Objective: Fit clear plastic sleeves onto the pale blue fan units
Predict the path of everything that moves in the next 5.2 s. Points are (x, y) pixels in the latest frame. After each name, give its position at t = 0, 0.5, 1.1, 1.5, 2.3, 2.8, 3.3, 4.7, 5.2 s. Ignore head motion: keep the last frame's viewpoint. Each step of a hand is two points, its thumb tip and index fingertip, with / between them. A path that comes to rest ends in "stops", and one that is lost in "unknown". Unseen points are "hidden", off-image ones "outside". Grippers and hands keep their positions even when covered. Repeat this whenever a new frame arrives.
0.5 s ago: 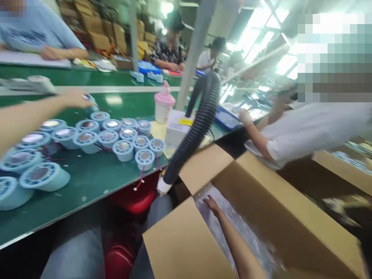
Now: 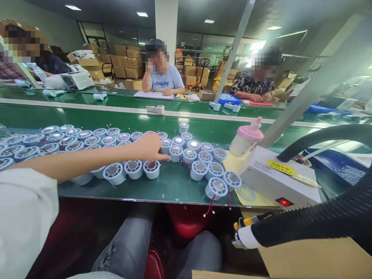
pale blue fan unit: hidden (167, 203) (194, 258) (199, 267) outside outside outside hidden (158, 231)
clear plastic sleeve: hidden outside (211, 273) (212, 277) outside outside outside hidden hidden
left hand: (172, 158)/(157, 153) (165, 202)/(172, 193) outside/(208, 251) outside/(211, 251) outside/(211, 263) outside/(209, 262) outside/(210, 264) unknown

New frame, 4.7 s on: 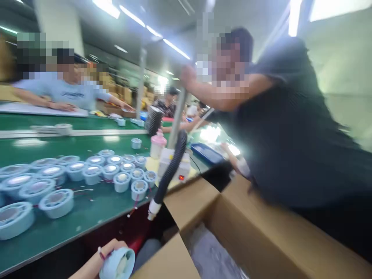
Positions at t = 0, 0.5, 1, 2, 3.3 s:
pale blue fan unit: hidden outside (83, 278) outside outside
clear plastic sleeve: hidden hidden (195, 275) outside outside

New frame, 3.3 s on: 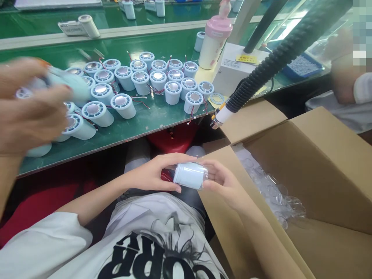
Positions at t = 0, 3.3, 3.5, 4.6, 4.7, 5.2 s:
pale blue fan unit: (189, 175) (154, 39) stops
pale blue fan unit: (123, 105) (132, 114) (158, 148) (189, 159) (190, 161) (194, 165)
clear plastic sleeve: (194, 176) (154, 41) stops
clear plastic sleeve: hidden hidden (222, 170) (198, 160) (196, 162) (199, 166)
left hand: (180, 192)/(197, 159) (143, 120)/(138, 111) (163, 129)/(165, 139) (188, 173)/(195, 147) (187, 178)/(197, 147) (186, 183)/(200, 151)

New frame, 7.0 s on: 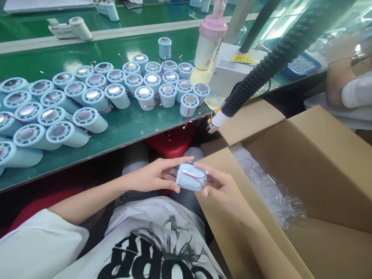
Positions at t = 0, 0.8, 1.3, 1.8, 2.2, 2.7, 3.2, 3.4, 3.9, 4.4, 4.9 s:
pale blue fan unit: (191, 177) hidden hidden (131, 36) stops
pale blue fan unit: (145, 97) (145, 97) (145, 97) (147, 107) (156, 138) (174, 177) (181, 170) (185, 174) (189, 171) (190, 177) (189, 177)
clear plastic sleeve: (194, 178) hidden hidden (132, 39) stops
clear plastic sleeve: hidden hidden hidden (277, 164) (204, 174) (197, 166) (192, 174) (193, 177) (194, 173) (196, 180) (194, 179)
right hand: (198, 189)/(194, 166) (257, 157)/(245, 155) (246, 171)/(246, 176) (294, 157)/(267, 156) (206, 178)/(198, 160) (198, 176)/(188, 172) (198, 170)/(197, 184) (201, 167)/(203, 182) (198, 188)/(198, 170) (200, 190)/(200, 171) (204, 175)/(200, 171)

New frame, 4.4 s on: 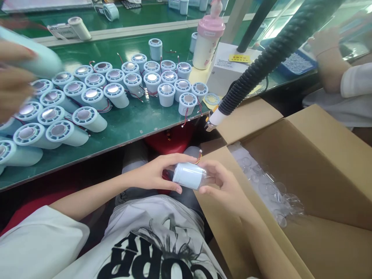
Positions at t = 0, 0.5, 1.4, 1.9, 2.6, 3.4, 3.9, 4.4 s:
pale blue fan unit: (188, 175) (188, 175) (192, 167) (201, 140) (194, 172) (175, 99) (160, 41) (160, 41)
pale blue fan unit: hidden (116, 109) (116, 109) (116, 109) (116, 109) (116, 109) (116, 109) (129, 120)
clear plastic sleeve: (194, 177) (192, 176) (195, 168) (204, 142) (197, 173) (176, 99) (160, 44) (160, 44)
left hand: (182, 193)/(197, 160) (181, 192)/(197, 160) (183, 183)/(197, 148) (197, 149)/(206, 127) (186, 186)/(202, 154) unknown
right hand: (198, 187)/(198, 168) (202, 172)/(198, 169) (202, 157)/(188, 171) (208, 139)/(194, 145) (203, 187)/(201, 159) (251, 154)/(250, 157) unknown

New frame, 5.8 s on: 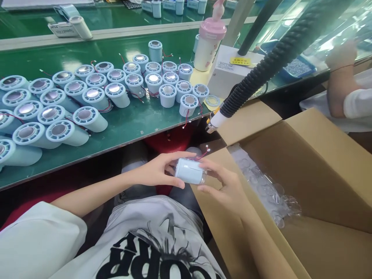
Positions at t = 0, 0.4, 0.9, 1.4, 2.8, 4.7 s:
pale blue fan unit: (189, 171) (189, 174) (202, 140) (190, 151) (189, 177) hidden
clear plastic sleeve: (195, 173) (194, 175) (206, 142) (197, 153) (194, 178) hidden
left hand: (186, 188)/(197, 155) (182, 191)/(198, 157) (203, 140)/(205, 127) (186, 160)/(191, 139) (177, 195)/(197, 160) unknown
right hand: (198, 185)/(198, 167) (200, 186)/(200, 166) (206, 151)/(211, 141) (197, 165)/(203, 149) (204, 160)/(189, 181) unknown

